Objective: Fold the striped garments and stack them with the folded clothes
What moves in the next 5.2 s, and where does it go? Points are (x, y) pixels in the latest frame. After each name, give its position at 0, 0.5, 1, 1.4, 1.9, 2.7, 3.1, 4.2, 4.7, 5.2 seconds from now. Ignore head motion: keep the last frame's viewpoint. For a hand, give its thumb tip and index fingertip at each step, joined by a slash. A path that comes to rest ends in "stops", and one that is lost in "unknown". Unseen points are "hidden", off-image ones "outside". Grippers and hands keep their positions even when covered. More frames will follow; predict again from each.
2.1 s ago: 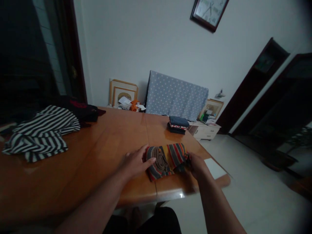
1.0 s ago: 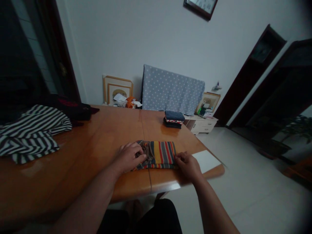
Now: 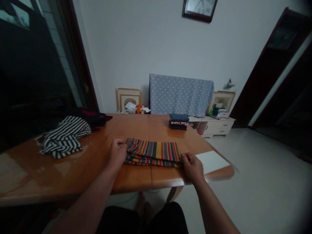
multicolored striped garment: (153, 153) (154, 154) (154, 154) (158, 153) (149, 152) (147, 151) (146, 151) (155, 154) stops
left hand: (126, 145)/(125, 143) (134, 155)/(138, 149) (132, 155)/(136, 155) (154, 158)/(155, 154) (171, 150)/(173, 151) (170, 145)/(169, 146) (174, 146)/(172, 149) (144, 154)/(144, 155) (136, 154)/(141, 152) (140, 155)/(139, 156)
right hand: (184, 155)/(182, 157) (184, 156)/(182, 157) (188, 157)/(185, 154) (191, 157)/(187, 153) (192, 156)/(189, 151) (178, 158)/(180, 155) (182, 156)/(182, 158) (175, 157)/(176, 156) (178, 157)/(176, 156) (176, 156)/(176, 157)

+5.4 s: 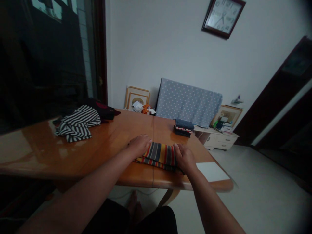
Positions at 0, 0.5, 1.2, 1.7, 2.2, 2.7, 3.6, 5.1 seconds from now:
multicolored striped garment: (158, 155) (155, 155) (154, 154) (154, 153) (154, 154) (158, 156) (155, 153) (146, 154)
left hand: (152, 143)/(152, 145) (155, 156)/(152, 145) (155, 156)/(151, 145) (155, 156)/(151, 145) (155, 156)/(151, 145) (155, 155)/(151, 145) (160, 164)/(163, 154) (150, 148)/(154, 148)
right hand: (176, 146)/(174, 151) (160, 155)/(166, 147) (159, 155)/(165, 147) (162, 142)/(163, 141) (157, 150)/(160, 144) (174, 155)/(180, 160) (173, 151)/(171, 153) (153, 148)/(152, 149)

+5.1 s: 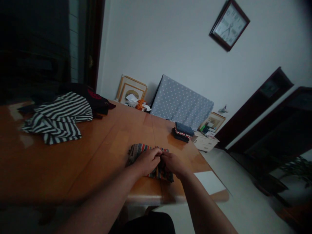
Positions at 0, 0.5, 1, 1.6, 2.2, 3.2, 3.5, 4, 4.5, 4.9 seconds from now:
multicolored striped garment: (154, 164) (157, 158) (154, 156) (150, 155) (141, 160) (139, 157) (153, 161) (157, 164) (155, 161) (153, 160)
left hand: (158, 157)/(162, 157) (157, 162)/(159, 163) (159, 166)/(158, 166) (151, 170)/(155, 164) (134, 154)/(135, 150) (134, 152)/(133, 148) (144, 168)/(145, 163) (142, 162)/(146, 157) (147, 164)/(154, 154) (147, 158)/(152, 157)
right hand: (162, 156)/(159, 158) (166, 161)/(169, 167) (166, 160)/(168, 162) (157, 155)/(162, 150) (145, 153)/(148, 146) (143, 155)/(146, 161) (156, 158)/(156, 156) (164, 160)/(158, 151) (159, 162)/(155, 155) (157, 169)/(157, 153)

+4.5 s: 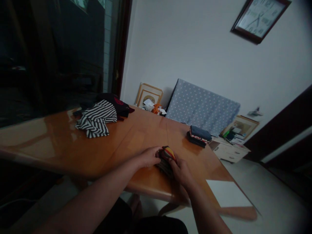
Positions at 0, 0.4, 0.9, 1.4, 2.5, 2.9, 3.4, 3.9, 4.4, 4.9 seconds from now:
multicolored striped garment: (167, 159) (165, 159) (164, 161) (175, 167) (180, 166) (179, 164) (177, 163) (177, 165) (176, 166) (172, 165)
left hand: (159, 162)/(166, 154) (159, 156)/(164, 156) (162, 145)/(165, 144) (172, 160)/(173, 153) (176, 170)/(179, 157) (176, 161)/(177, 159) (169, 160)/(176, 155) (167, 169)/(178, 162) (174, 180)/(177, 164) (173, 184)/(172, 168)
right hand: (170, 160)/(167, 154) (168, 167)/(169, 152) (159, 173)/(161, 156) (190, 164)/(185, 158) (202, 171)/(198, 170) (183, 178)/(179, 173) (178, 175)/(176, 167) (199, 173)/(194, 168) (180, 175)/(177, 167) (183, 173)/(180, 167)

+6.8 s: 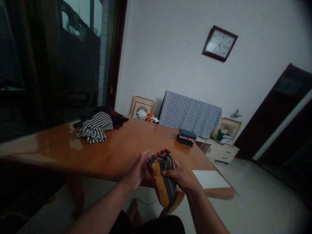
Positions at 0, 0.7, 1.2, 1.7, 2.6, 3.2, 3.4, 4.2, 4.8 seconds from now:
multicolored striped garment: (162, 177) (145, 199) (144, 211) (143, 215) (142, 220) (144, 221) (143, 226) (148, 218) (148, 218)
left hand: (141, 153)/(153, 152) (151, 202)/(152, 178) (150, 218)/(156, 189) (148, 208)/(154, 188) (154, 216)/(157, 194) (158, 218)/(158, 199) (158, 221)/(160, 198) (153, 216)/(158, 193) (153, 197)/(157, 181)
right hand: (165, 174)/(162, 164) (160, 203)/(166, 172) (161, 217)/(162, 196) (162, 219)/(161, 202) (155, 214)/(158, 211) (150, 213)/(158, 206) (151, 215)/(148, 204) (179, 191)/(175, 174) (171, 190)/(166, 186)

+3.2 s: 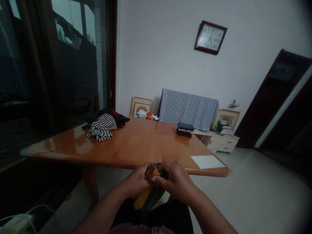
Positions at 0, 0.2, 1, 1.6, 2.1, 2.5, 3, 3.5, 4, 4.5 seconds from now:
multicolored striped garment: (150, 186) (150, 188) (153, 184) (153, 183) (152, 171) (151, 162) (146, 160) (146, 161) (145, 160) (150, 161)
left hand: (161, 183)/(160, 173) (161, 185)/(162, 172) (157, 181)/(160, 168) (156, 169)/(158, 161) (150, 157)/(153, 158) (143, 150)/(150, 154) (138, 150)/(143, 153) (137, 150)/(142, 154) (135, 149)/(143, 153) (143, 151)/(146, 154)
right hand: (154, 180)/(160, 176) (155, 180)/(152, 173) (174, 162)/(172, 152) (168, 162)/(165, 162) (157, 170)/(153, 167) (167, 158)/(156, 164) (158, 163)/(150, 166) (150, 170)/(151, 164) (161, 166)/(161, 159) (164, 163)/(164, 168)

